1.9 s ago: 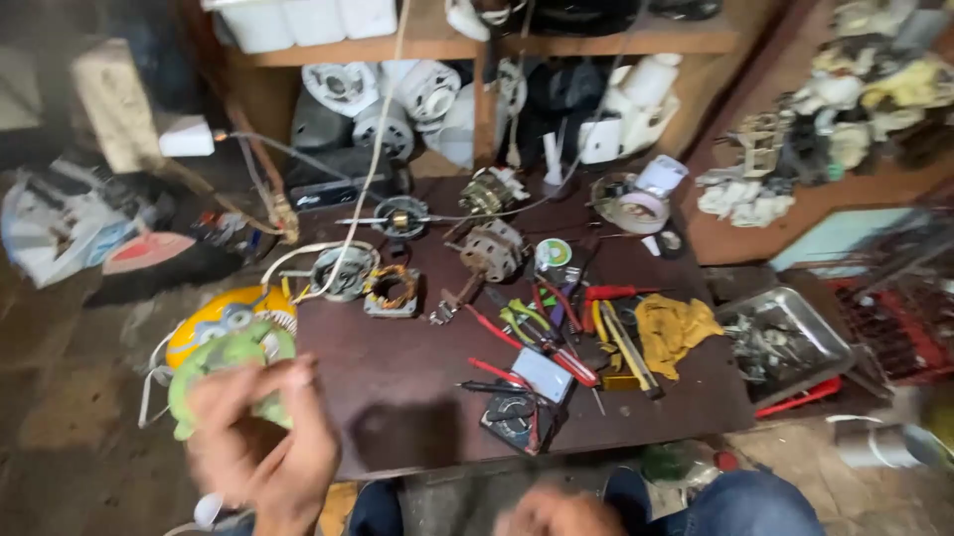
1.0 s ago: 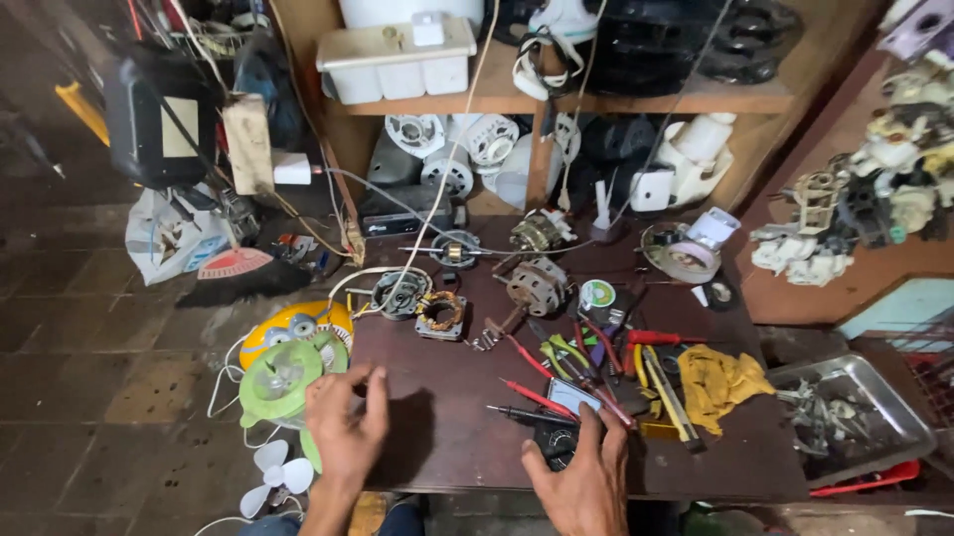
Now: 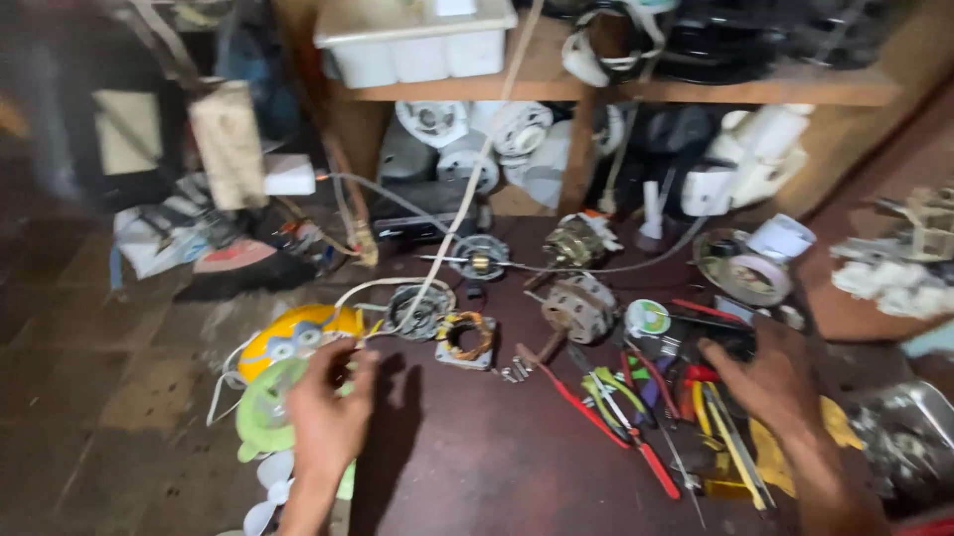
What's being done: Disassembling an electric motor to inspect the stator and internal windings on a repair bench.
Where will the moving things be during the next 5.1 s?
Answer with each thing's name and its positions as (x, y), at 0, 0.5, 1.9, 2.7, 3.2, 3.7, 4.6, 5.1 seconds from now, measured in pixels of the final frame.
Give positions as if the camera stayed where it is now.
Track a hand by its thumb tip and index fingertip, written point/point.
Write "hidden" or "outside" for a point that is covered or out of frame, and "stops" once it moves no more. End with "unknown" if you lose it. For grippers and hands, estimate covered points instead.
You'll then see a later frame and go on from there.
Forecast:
long white power cord: (474, 179) (474, 179) (474, 179) (540, 13) (521, 69) (497, 135) (470, 256) (403, 228)
left hand: (371, 354)/(360, 342) (402, 367)/(396, 349) (312, 366)/(303, 362) (387, 351)/(384, 354) (385, 351)/(380, 349) (377, 346)/(374, 343) (360, 336)/(356, 329) (386, 307)/(355, 271)
right hand: (705, 341)/(742, 324) (718, 356)/(778, 327) (571, 458)/(570, 439) outside unknown

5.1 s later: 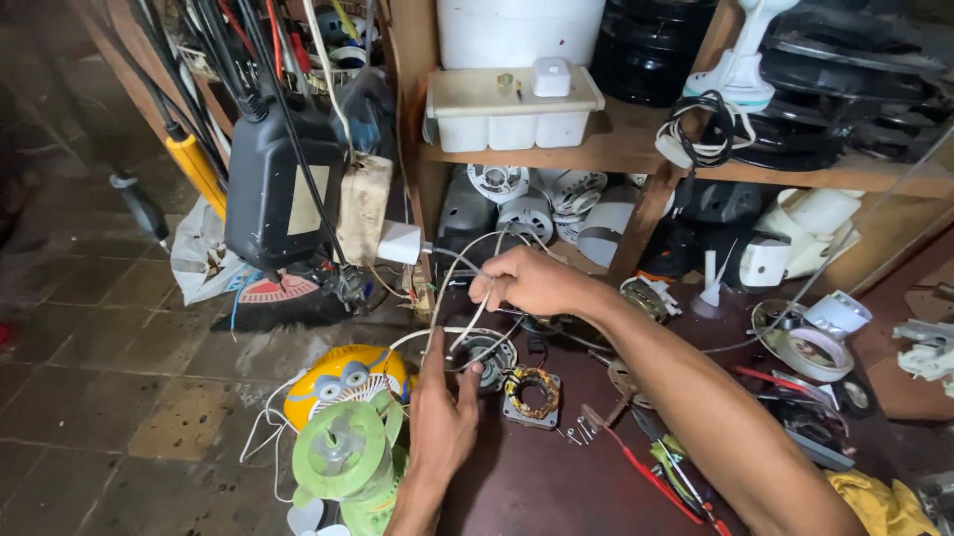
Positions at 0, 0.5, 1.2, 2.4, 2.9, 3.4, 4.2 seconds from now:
long white power cord: (470, 283) (450, 293) (421, 321) (409, 487) (455, 500) (429, 498) (441, 482)
gray motor with rusty shaft: (629, 381) (629, 381) (629, 381) (629, 381) (629, 381) (629, 381) (645, 365)
left hand: (473, 366)/(440, 327) (423, 357)/(432, 366) (332, 419)/(332, 450) unknown
right hand: (503, 284)/(476, 300) (502, 340)/(500, 321) (486, 257)/(489, 261) (337, 488)/(321, 441) unknown

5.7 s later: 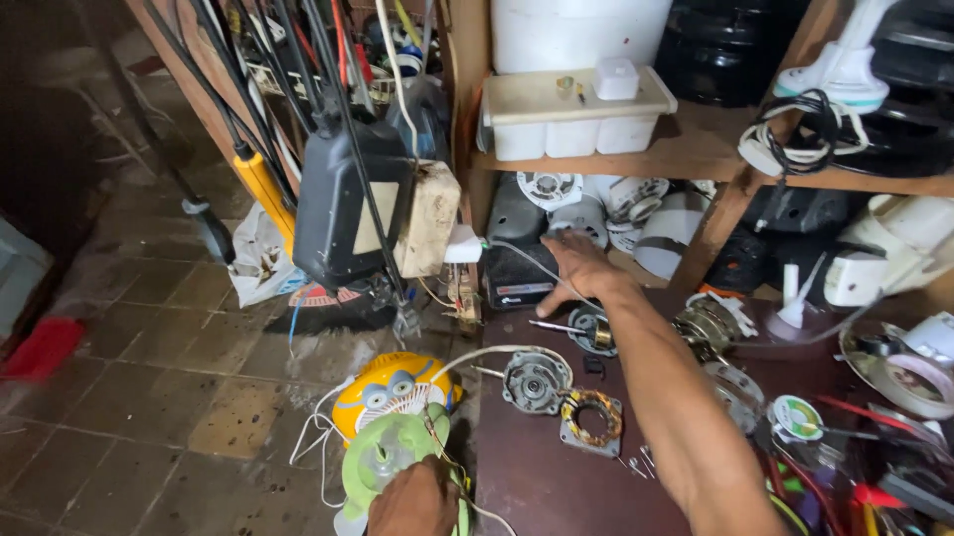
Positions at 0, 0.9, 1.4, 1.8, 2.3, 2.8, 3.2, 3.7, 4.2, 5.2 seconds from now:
long white power cord: (470, 506) (451, 464) (443, 446) (457, 464) (446, 445) (473, 484) (495, 508) (488, 513) (493, 522) outside
black electronic box: (525, 274) (523, 231) (522, 224) (521, 221) (525, 218) (528, 234) stops
rotor with shaft and end cap: (595, 331) (595, 331) (595, 331) (595, 331) (595, 331) (595, 331) (589, 327) (587, 327) (605, 341) outside
left hand: (453, 483)/(440, 480) (459, 492)/(440, 475) (467, 487)/(451, 488) (474, 491)/(456, 487) (475, 490)/(458, 490) (473, 484)/(456, 480) (469, 482)/(457, 483) (458, 484)/(448, 483) (454, 487)/(442, 493) outside
right hand: (538, 314)/(548, 234) (517, 268)/(543, 211) (484, 237)/(559, 215) (484, 236)/(550, 222) (479, 231)/(547, 229) (531, 231)/(562, 251) (574, 360)/(597, 349) (576, 356)/(599, 311) (601, 376)/(608, 303) outside/(701, 526)

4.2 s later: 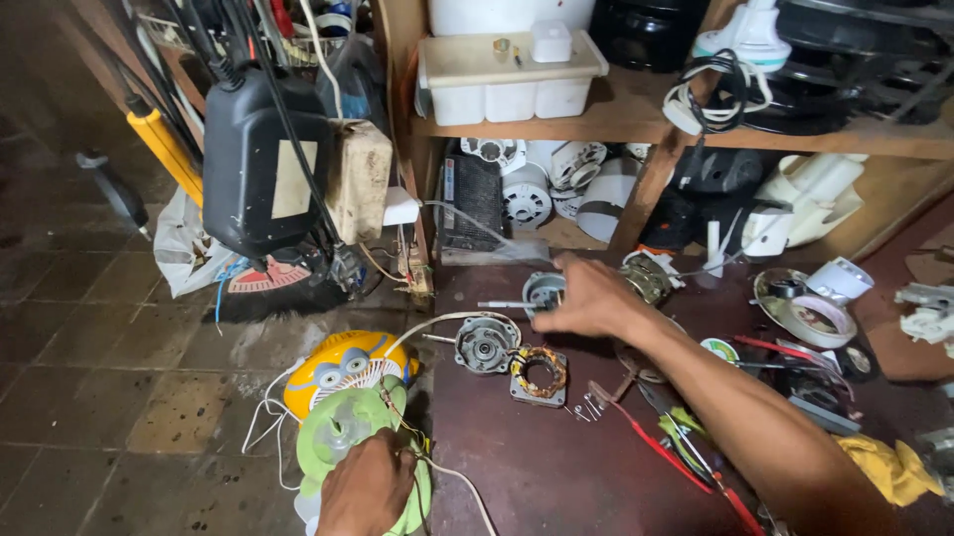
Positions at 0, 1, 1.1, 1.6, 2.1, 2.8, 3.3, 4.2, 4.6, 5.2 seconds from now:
long white power cord: (440, 469) (503, 511) (520, 519) (594, 441) stops
rotor with shaft and end cap: (546, 299) (664, 522) (671, 522) (668, 529) stops
stator with copper windings: (538, 375) (538, 375) (538, 375) (538, 375) (540, 375) (538, 376) (567, 411) (615, 448) (623, 452) (615, 446)
gray metal motor housing: (486, 344) (486, 344) (486, 344) (486, 344) (490, 341) (495, 344) (504, 386) (546, 460) stops
left hand: (408, 450)/(397, 457) (410, 499)/(394, 516) (407, 502)/(394, 520) (439, 415)/(430, 391) (472, 400)/(463, 319) (491, 391)/(476, 316) (520, 440)/(484, 370) (542, 394)/(538, 422) (556, 409)/(588, 446) (554, 417)/(599, 446)
right hand: (541, 330)/(547, 263) outside/(635, 458) outside/(641, 454) (662, 487)/(662, 431) (555, 430)/(552, 335) (556, 427)/(550, 355) (585, 459)/(587, 390) (660, 487)/(637, 423) (669, 493)/(637, 410) (661, 490)/(640, 399)

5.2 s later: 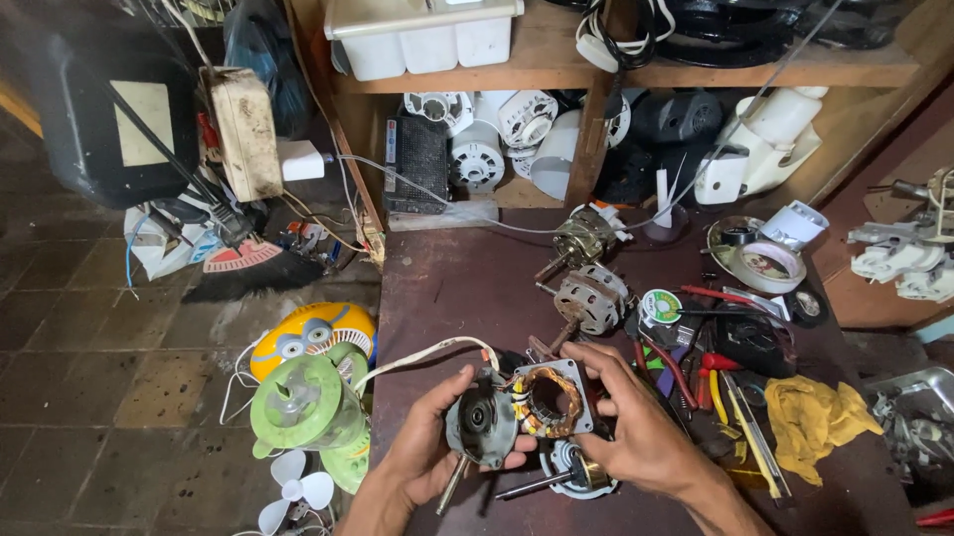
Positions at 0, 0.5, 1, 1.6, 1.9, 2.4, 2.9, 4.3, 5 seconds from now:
stator with copper windings: (550, 399) (549, 408) (554, 410) (550, 422) (548, 427) (551, 440) (549, 451) stops
gray metal motor housing: (483, 418) (479, 418) (476, 427) (482, 434) (487, 434) (484, 452) stops
left hand: (472, 370)/(525, 398) (473, 370)/(520, 392) (467, 374)/(518, 398) (483, 384)/(525, 404) (483, 380)/(521, 397) (489, 406)/(504, 401) (496, 413)/(503, 406) (492, 409)/(499, 405) (486, 408)/(499, 404)
right hand: (581, 438)/(561, 350) (579, 389)/(567, 358) (585, 391)/(565, 370) (578, 428)/(560, 387) (560, 463)/(552, 383) (569, 469)/(545, 390) (571, 485)/(539, 403) (552, 486)/(532, 406) (565, 486)/(541, 398)

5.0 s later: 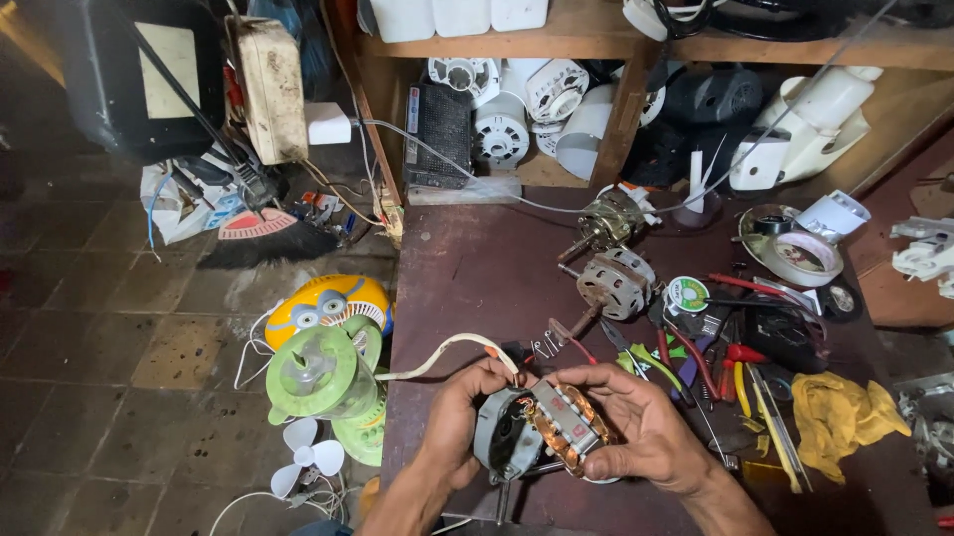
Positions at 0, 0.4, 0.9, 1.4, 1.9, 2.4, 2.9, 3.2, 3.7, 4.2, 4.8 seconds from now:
stator with copper windings: (566, 424) (571, 420) (567, 423) (569, 419) (565, 415) (554, 422) (552, 426) (555, 424) (548, 424) (546, 424) (548, 411)
gray metal motor housing: (505, 432) (505, 431) (501, 432) (506, 429) (508, 424) (503, 426) (503, 428) (504, 430) (505, 426) (504, 422) (514, 412)
left hand: (504, 383)/(517, 380) (503, 380)/(509, 378) (505, 381)/(519, 380) (510, 377)/(525, 375) (512, 363)/(517, 371) (513, 364)/(518, 358) (507, 376)/(526, 374) (506, 376)/(522, 374) (514, 363)/(512, 365) (504, 375)/(518, 373) (506, 350)/(546, 359)
right hand: (585, 465)/(561, 376) (594, 455)/(561, 374) (593, 461)/(556, 378) (593, 456)/(558, 376) (583, 457)/(558, 374) (559, 475)/(555, 385) (556, 483)/(556, 390) (561, 481)/(559, 388) (549, 485)/(556, 388) (538, 483)/(554, 393) (539, 461)/(565, 381)

